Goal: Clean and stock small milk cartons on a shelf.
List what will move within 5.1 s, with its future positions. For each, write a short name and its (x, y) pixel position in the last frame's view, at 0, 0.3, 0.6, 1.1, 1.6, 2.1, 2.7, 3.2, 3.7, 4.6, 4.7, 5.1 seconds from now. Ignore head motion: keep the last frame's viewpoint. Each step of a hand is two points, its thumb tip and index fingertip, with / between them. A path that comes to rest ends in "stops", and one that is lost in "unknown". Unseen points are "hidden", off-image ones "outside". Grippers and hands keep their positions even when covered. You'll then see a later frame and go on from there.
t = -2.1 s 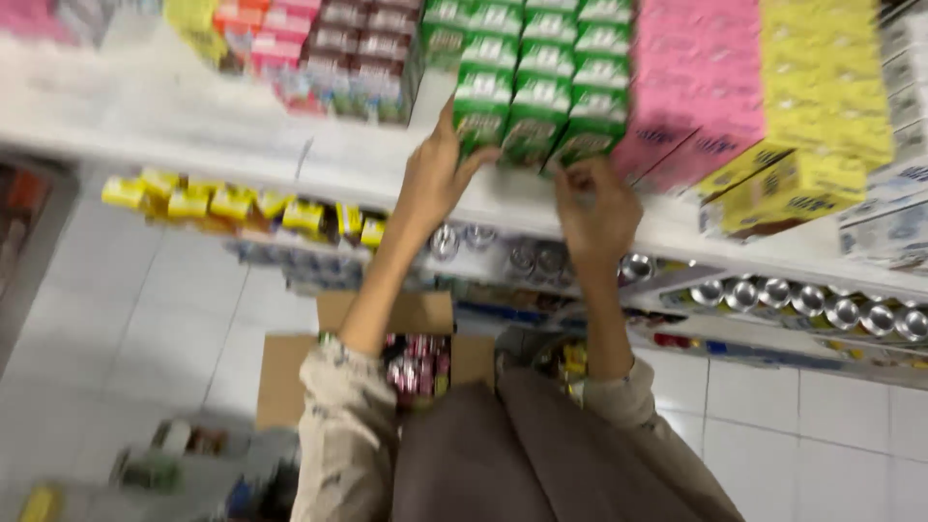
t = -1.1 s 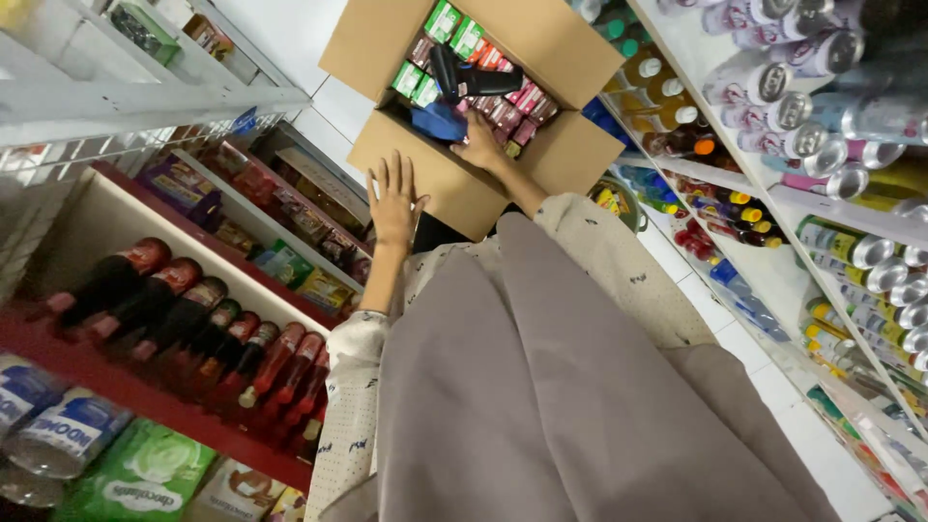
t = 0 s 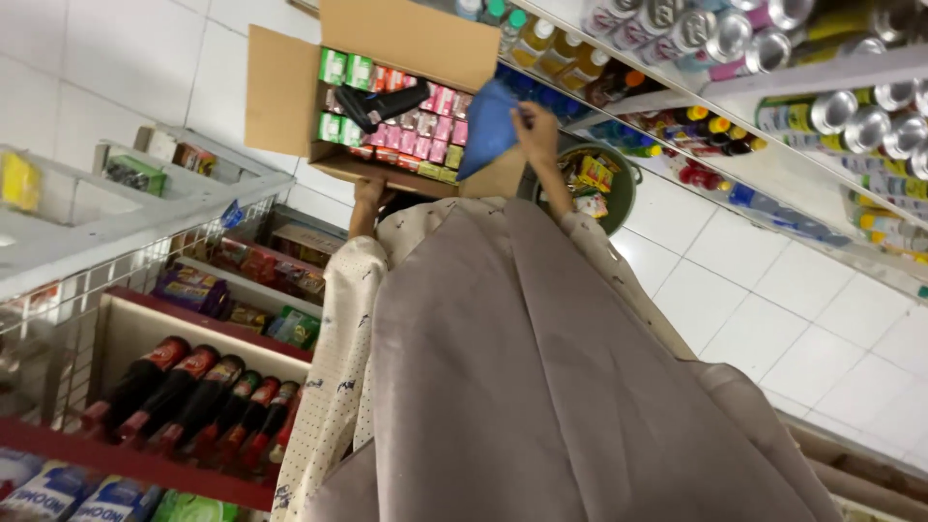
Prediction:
blue cleaning cloth: (489, 126) (502, 130) (518, 174) stops
black barcode scanner: (377, 103) (377, 103) (397, 116) (444, 114) (454, 128) stops
green Milo carton: (352, 132) (352, 132) (352, 132) (352, 132) (385, 118) (418, 48) hidden hidden hidden hidden hidden hidden
left hand: (386, 169)/(385, 169) (351, 154)/(316, 142) (388, 161)/(367, 125) (389, 150)/(389, 124) (402, 149)/(405, 133) (445, 149)/(442, 98) (668, 60)/outside (830, 67)/outside outside outside outside outside
right hand: (512, 112)/(520, 104) (496, 108)/(508, 82) (433, 137)/(418, 104) (468, 146)/(466, 110) (418, 166)/(411, 126) (478, 142)/(468, 80) (656, 82)/(719, 14) (879, 100)/outside outside outside outside outside

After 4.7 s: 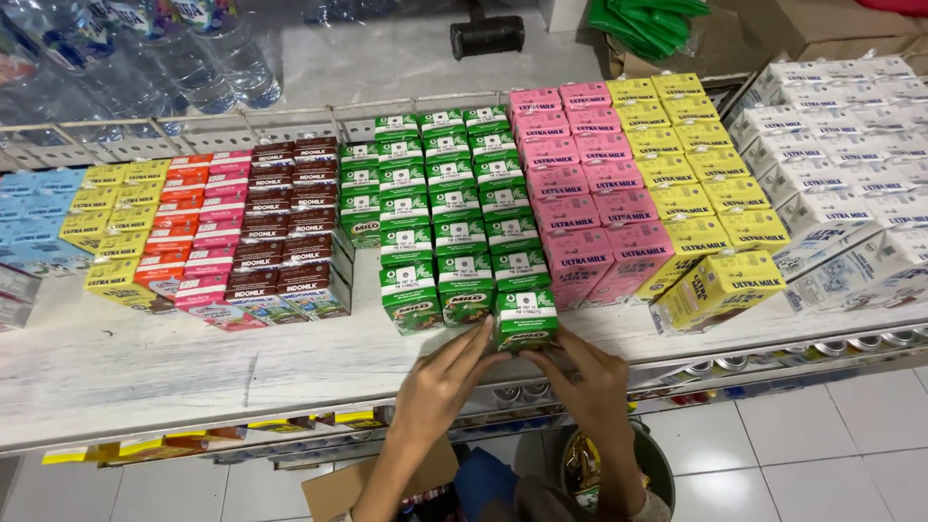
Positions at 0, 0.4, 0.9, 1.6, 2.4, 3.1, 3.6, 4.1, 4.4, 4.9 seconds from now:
green Milo carton: (525, 320) (519, 315) (513, 320) hidden hidden hidden hidden (519, 352) stops
green Milo carton: (334, 518) (334, 518) (334, 518) (334, 518) outside outside (415, 447) (471, 372) (476, 363) (475, 360)
right hand: (533, 353)/(546, 320) (525, 350)/(533, 321) (528, 345)/(531, 320) (554, 393)/(558, 382) outside/(378, 518) outside/(363, 519) (430, 469)/(430, 419) (480, 392)/(498, 371) (483, 375)/(502, 353) (485, 383)/(552, 359)

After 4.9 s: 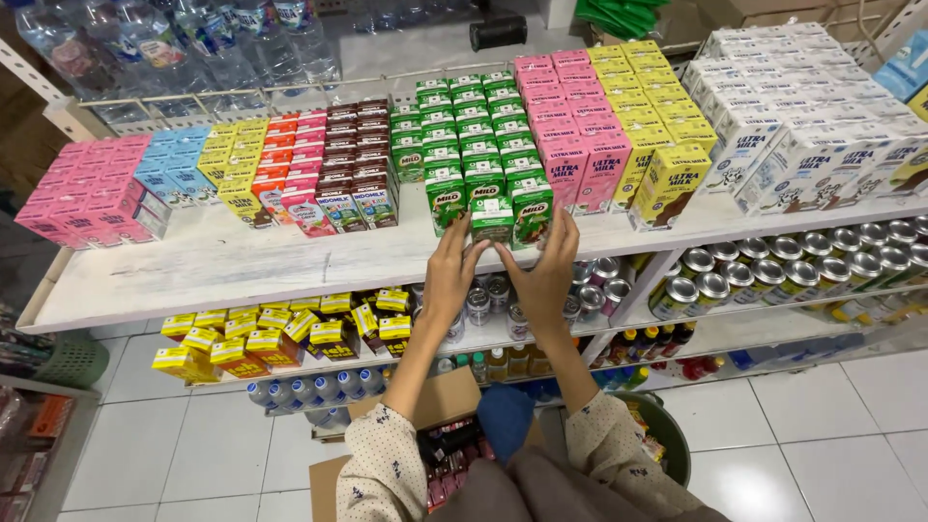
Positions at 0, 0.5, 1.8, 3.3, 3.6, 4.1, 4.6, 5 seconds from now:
left hand: (485, 242)/(466, 212) (478, 239)/(461, 212) (475, 232)/(416, 187) (481, 230)/(458, 210) stops
right hand: (501, 241)/(554, 203) (499, 236)/(548, 196) (518, 231)/(538, 205) (499, 224)/(532, 211) (500, 226)/(540, 202) (502, 227)/(538, 205) (501, 226)/(535, 234) (502, 225)/(535, 234)

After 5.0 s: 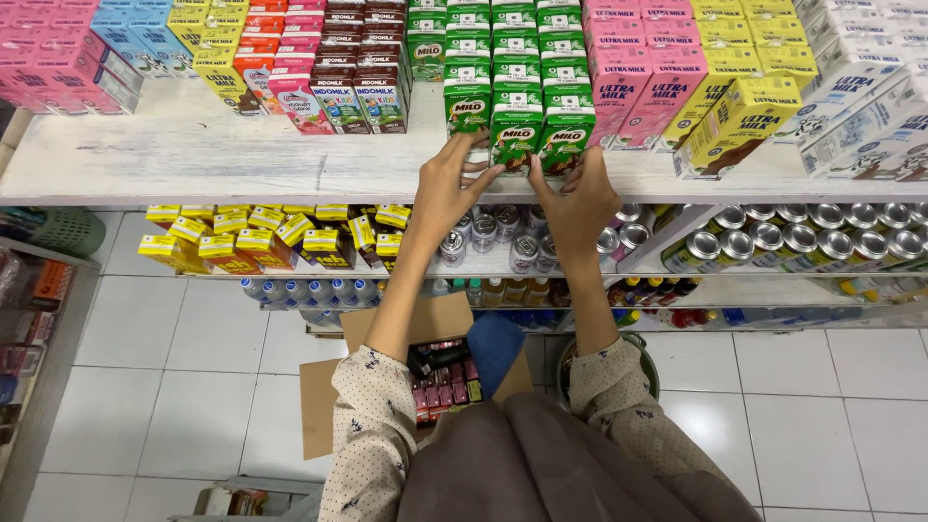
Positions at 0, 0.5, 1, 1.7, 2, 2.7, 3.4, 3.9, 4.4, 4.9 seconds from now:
blue cleaning cloth: (496, 349) (496, 349) (496, 349) (496, 349) (496, 349) (487, 306) (512, 300) (534, 295) (498, 334) (416, 342)
green Milo carton: hidden hidden hidden (382, 329) (382, 329) (382, 329) (397, 313) (332, 351) (376, 343) (396, 344)
left hand: (502, 168)/(488, 133) (500, 164)/(485, 141) (504, 165)/(486, 144) (490, 195)/(478, 164) (365, 303)/(355, 291) (388, 363)/(377, 362) (413, 325)/(391, 317) (331, 352)/(345, 326) (343, 338)/(384, 294) (396, 345)/(423, 308)
right hand: (532, 158)/(569, 174) (547, 167)/(581, 155) (543, 167)/(579, 155) (573, 180)/(582, 167) (544, 247)/(548, 227) (490, 313)/(519, 291) (524, 305)/(536, 305) (584, 283)/(565, 264) (531, 307)/(538, 261) (435, 383)/(432, 324)

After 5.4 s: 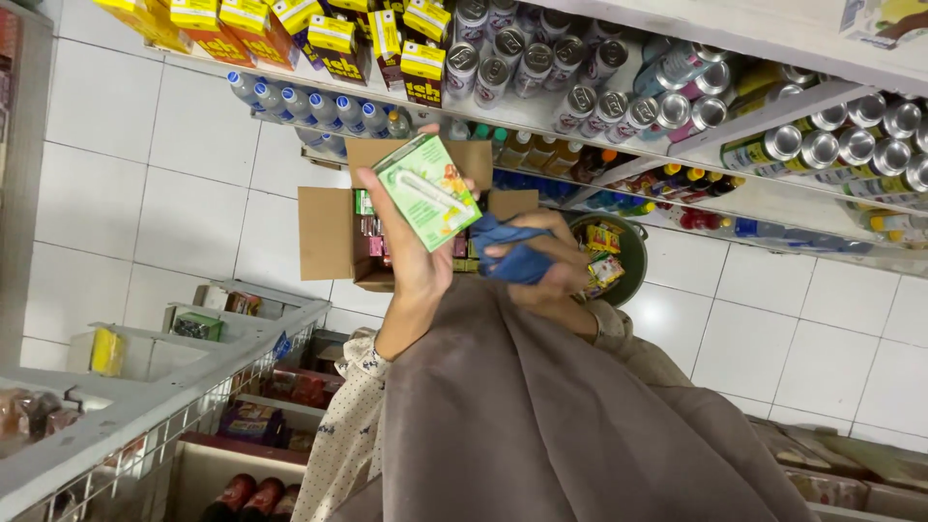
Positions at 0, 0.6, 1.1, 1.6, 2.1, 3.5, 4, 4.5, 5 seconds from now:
blue cleaning cloth: (510, 251) (489, 239) (476, 194) (597, 175) (540, 246) (518, 222) (530, 185) (501, 197) (586, 212)
green Milo carton: (428, 191) (464, 194) (466, 204) (468, 215) (504, 271) (501, 266) (485, 218) (475, 210) (464, 200)
left hand: (369, 168)/(442, 131) (409, 163)/(485, 154) (410, 178)/(469, 156) (446, 202)/(472, 179) (541, 301)/(543, 241) (516, 265)/(516, 225) (453, 209)/(487, 185) (465, 205)/(493, 175) (429, 196)/(463, 157)
right hand: (538, 276)/(495, 244) (505, 285)/(491, 237) (478, 272)/(459, 202) (675, 171)/(611, 130) (554, 313)/(525, 260) (510, 288)/(502, 240) (583, 258)/(565, 163) (479, 233)/(492, 193) (652, 177)/(599, 182)

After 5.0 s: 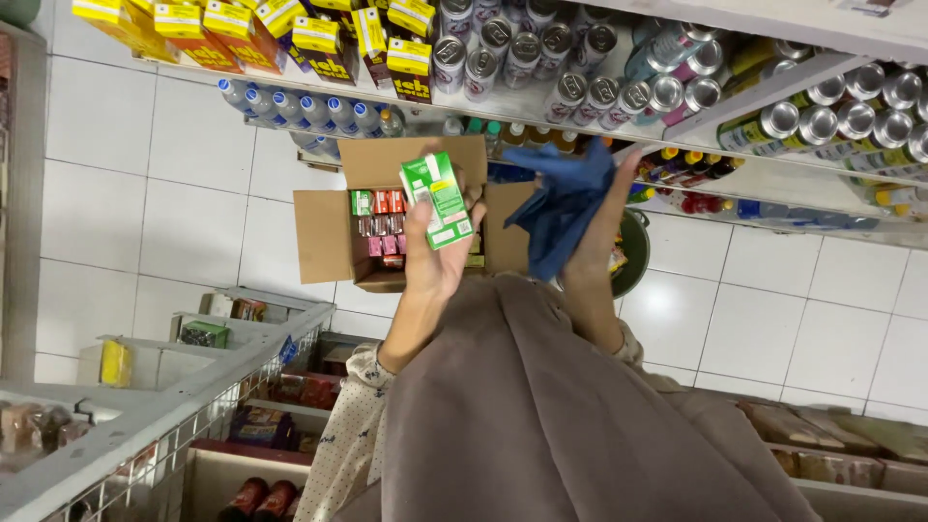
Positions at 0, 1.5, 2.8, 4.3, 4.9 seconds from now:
blue cleaning cloth: (560, 203) (488, 193) (576, 194) (515, 192) (515, 192)
black barcode scanner: (413, 193) (413, 193) (413, 193) (413, 193) (377, 202)
green Milo carton: (436, 200) (449, 181) (485, 192) (323, 265) (321, 260)
left hand: (404, 197)/(437, 155) (432, 173)/(454, 134) (452, 173)/(490, 174) (290, 267)/(315, 231) (298, 259)/(312, 240)
right hand: (629, 161)/(577, 169) (493, 239)/(472, 197) (654, 189)/(574, 192) (444, 205)/(435, 174) (426, 225)/(423, 193)

